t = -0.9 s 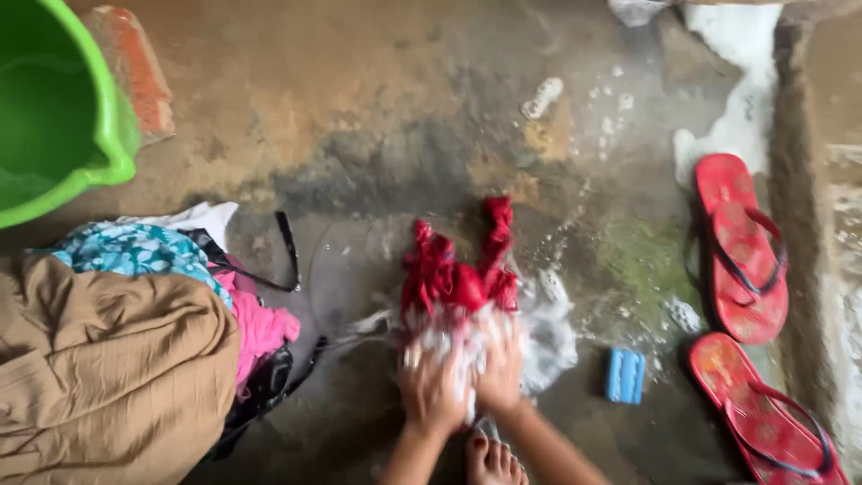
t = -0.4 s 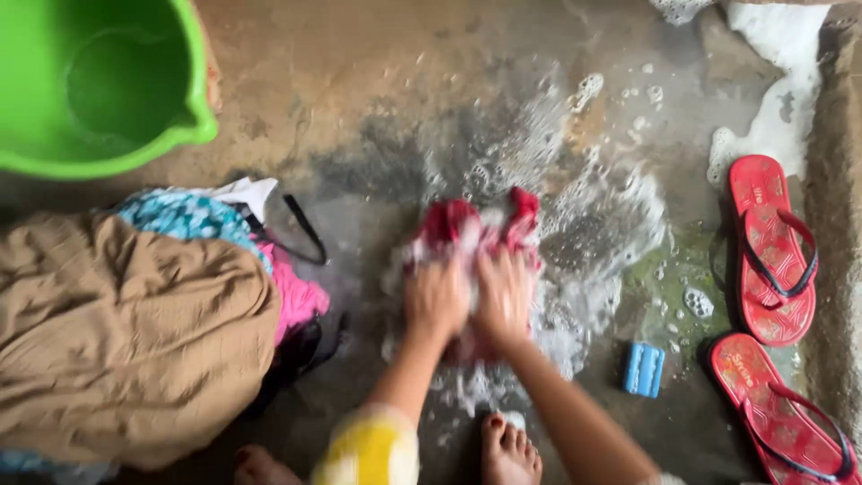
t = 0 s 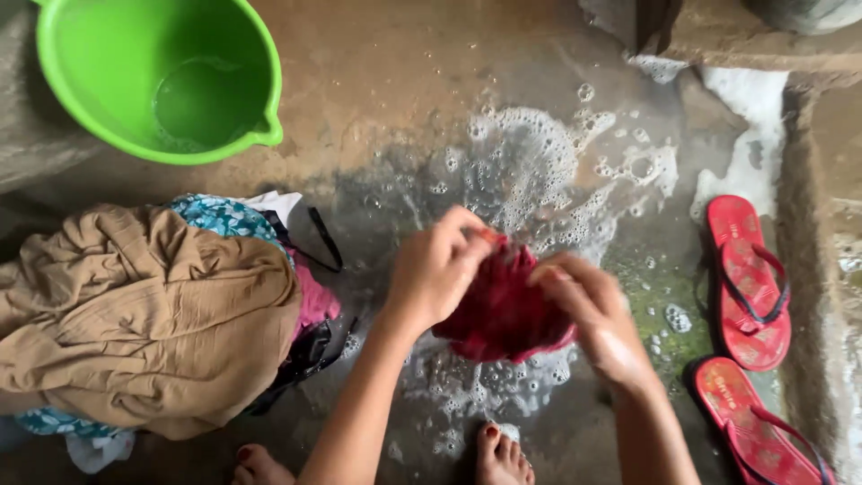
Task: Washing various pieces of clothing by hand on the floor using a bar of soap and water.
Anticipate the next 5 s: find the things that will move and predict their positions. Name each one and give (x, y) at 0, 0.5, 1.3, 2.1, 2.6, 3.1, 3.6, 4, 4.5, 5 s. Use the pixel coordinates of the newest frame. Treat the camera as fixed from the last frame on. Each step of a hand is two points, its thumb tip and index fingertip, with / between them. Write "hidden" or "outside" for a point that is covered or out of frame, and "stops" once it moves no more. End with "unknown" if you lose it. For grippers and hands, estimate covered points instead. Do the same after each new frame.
red garment: (504, 307) (475, 337) (490, 329) (511, 325) (526, 262) (535, 267) (521, 284) (536, 311) (511, 306) (453, 321)
left hand: (489, 236)/(486, 238) (475, 357)/(469, 329) (485, 337)/(479, 311) (349, 251)/(356, 270) (484, 274)/(473, 262) (491, 226)/(482, 239) (519, 280)/(507, 247) (492, 278)/(492, 284) (493, 247)/(484, 237) (473, 303)/(470, 308)
right hand: (544, 274)/(542, 298) (487, 360)/(487, 326) (485, 338)/(492, 308) (660, 288)/(654, 291) (489, 277)/(499, 272) (524, 235)/(517, 243) (506, 291)/(512, 262) (499, 283)/(504, 282) (577, 226)/(577, 217) (482, 303)/(488, 296)

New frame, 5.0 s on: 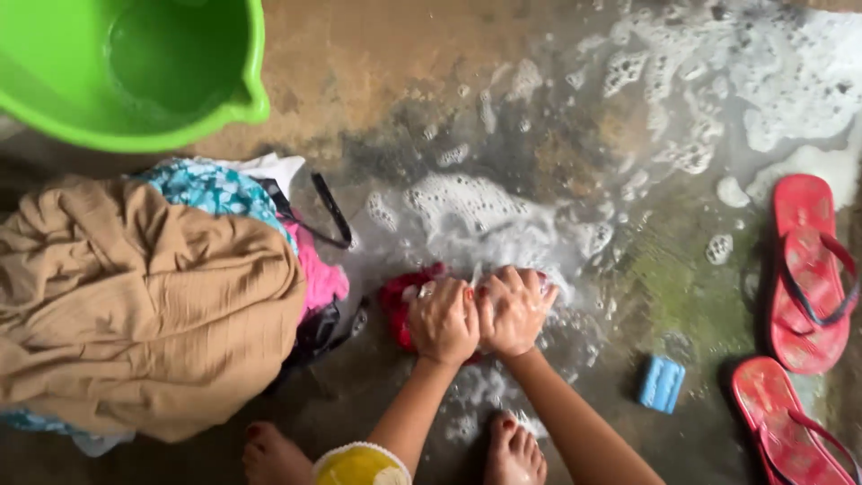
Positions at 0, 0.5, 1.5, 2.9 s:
red garment: (444, 310) (451, 326) (435, 342) (435, 342)
blue soap bar: (661, 384) (661, 384) outside hidden
green plastic mug: (128, 57) (128, 57) hidden (142, 4)
left hand: (470, 291)/(466, 296) (467, 286)/(462, 283) (580, 328)/(591, 326) (241, 214)/(265, 191)
right hand: (479, 293)/(487, 285) (507, 290)/(517, 265) outside (275, 38)/(300, 97)

